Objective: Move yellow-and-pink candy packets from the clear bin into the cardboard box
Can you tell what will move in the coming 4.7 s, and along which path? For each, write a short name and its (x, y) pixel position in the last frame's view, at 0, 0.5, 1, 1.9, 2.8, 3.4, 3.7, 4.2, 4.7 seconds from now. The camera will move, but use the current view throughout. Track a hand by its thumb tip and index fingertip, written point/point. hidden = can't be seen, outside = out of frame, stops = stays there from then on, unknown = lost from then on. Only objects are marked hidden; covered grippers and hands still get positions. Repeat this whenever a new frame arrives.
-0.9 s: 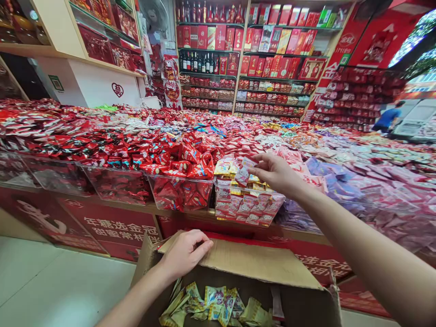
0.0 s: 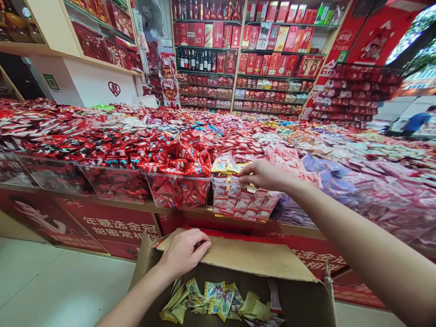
pink-and-white candy packet: (235, 183) (243, 178) (247, 181) (235, 178) (242, 167) (237, 173) (236, 178) (234, 184) (238, 186)
left hand: (208, 241)/(209, 246) (209, 243)/(210, 246) (210, 242)/(210, 245) (208, 243)/(210, 248) (241, 179)/(237, 180) (235, 180)/(240, 169) (231, 182)/(241, 166) (227, 173)/(226, 177) (234, 183)/(235, 178)
right hand: (240, 179)/(239, 184) (249, 180)/(245, 172) (253, 177)/(252, 175) (238, 170)/(232, 171) (249, 156)/(246, 158) (240, 166)/(233, 159) (238, 175)/(234, 163) (237, 176)/(235, 177) (257, 189)/(254, 185)

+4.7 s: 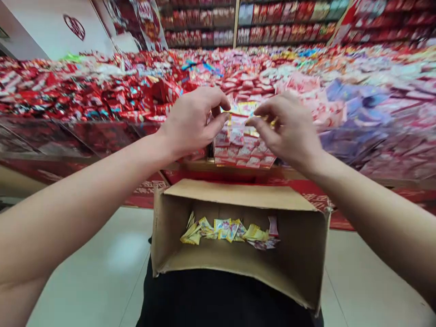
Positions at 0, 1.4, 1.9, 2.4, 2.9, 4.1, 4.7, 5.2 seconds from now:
pink-and-white candy packet: (273, 226) (235, 238) (252, 187) (274, 120) (253, 119) (247, 130) (252, 133) (252, 133)
yellow candy packet bunch: (223, 229) (223, 229) (223, 229) (223, 229) (223, 229) (223, 229) (223, 229) (214, 232)
left hand: (226, 121)/(228, 117) (218, 246)/(221, 224) (247, 188)/(246, 161) (228, 188)/(232, 182) (223, 191)/(227, 189) (224, 192)/(228, 191) (218, 199)/(224, 195) unknown
right hand: (255, 127)/(252, 123) (234, 237)/(232, 227) (271, 176)/(268, 182) (289, 118)/(287, 112) (257, 114)/(251, 110) (244, 120)/(235, 119) (260, 144)/(253, 143) (227, 245)/(222, 231)

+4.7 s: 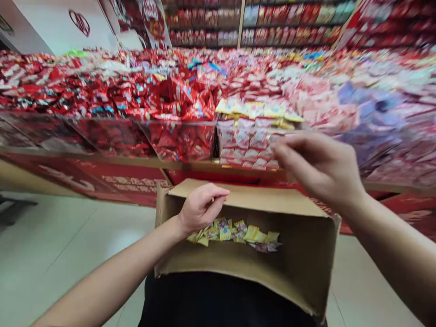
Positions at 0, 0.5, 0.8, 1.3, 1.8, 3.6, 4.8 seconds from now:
yellow candy packet bunch: (222, 230) (214, 240) (213, 235) (223, 244) (220, 235) (229, 235) (229, 235)
right hand: (268, 154)/(261, 153) (227, 254)/(223, 239) (233, 242)/(230, 239) (227, 239)/(227, 236) (231, 232)/(232, 236) (257, 253)/(257, 250) (295, 185)/(283, 178)

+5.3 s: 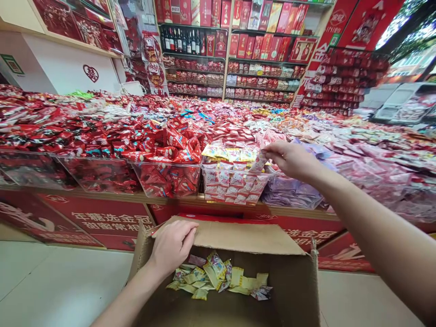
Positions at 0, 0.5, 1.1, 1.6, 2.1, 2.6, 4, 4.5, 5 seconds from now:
pink-and-white candy packet: (260, 162) (253, 172) (251, 175) stops
pink-and-white candy packet: (261, 292) (261, 292) (261, 292) (261, 292) (248, 296) (233, 300) (238, 281) (267, 162) (265, 168)
left hand: (194, 231)/(199, 227) (194, 231)/(198, 228) (194, 232)/(197, 227) (197, 233)/(201, 228) (198, 235)/(201, 229) (219, 283)/(224, 263) (229, 310)/(234, 242) (247, 163)/(252, 159) (243, 163)/(250, 162)
right hand: (266, 154)/(260, 155) (256, 163)/(252, 164) (256, 167)/(249, 165) (262, 272)/(253, 276) (257, 291)/(256, 291) (235, 303)/(228, 304) (248, 283)/(238, 269) (273, 159)/(273, 151) (267, 166)/(265, 166)

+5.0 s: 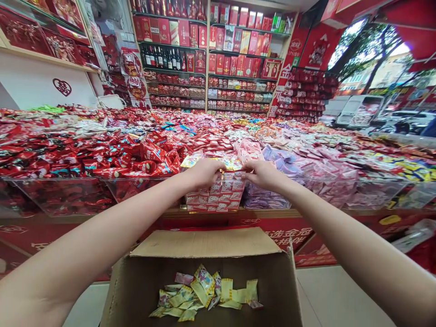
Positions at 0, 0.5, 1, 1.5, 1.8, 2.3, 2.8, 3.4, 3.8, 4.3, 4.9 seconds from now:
pink-and-white candy packet: (240, 176) (238, 180) (237, 187) stops
yellow cartoon candy packet: hidden hidden hidden hidden hidden (223, 292) (214, 274) (207, 238) (219, 209) (218, 155) (211, 162)
left hand: (221, 173)/(227, 172) (225, 174)/(226, 175) (218, 174)/(225, 166) (188, 323)/(200, 284) (189, 312)/(192, 312) (216, 293)/(222, 305) (212, 277)/(208, 247) (205, 244)/(206, 222) (197, 224)/(201, 207) (184, 238)/(189, 234) (183, 239)/(187, 236)
right hand: (242, 175)/(241, 175) (242, 175)/(241, 174) (247, 185)/(243, 174) (218, 289)/(208, 293) (229, 295)/(220, 298) (231, 284)/(227, 283) (228, 287)/(227, 263) (216, 239)/(216, 232) (223, 207)/(219, 204) (217, 145)/(219, 148) (210, 152)/(212, 156)

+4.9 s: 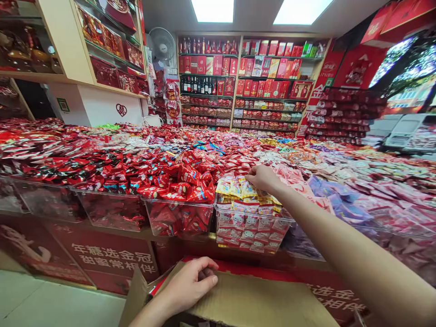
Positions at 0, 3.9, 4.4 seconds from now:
yellow cartoon candy packet: (248, 188) (268, 195) (268, 195)
right hand: (248, 177)/(249, 181) outside outside

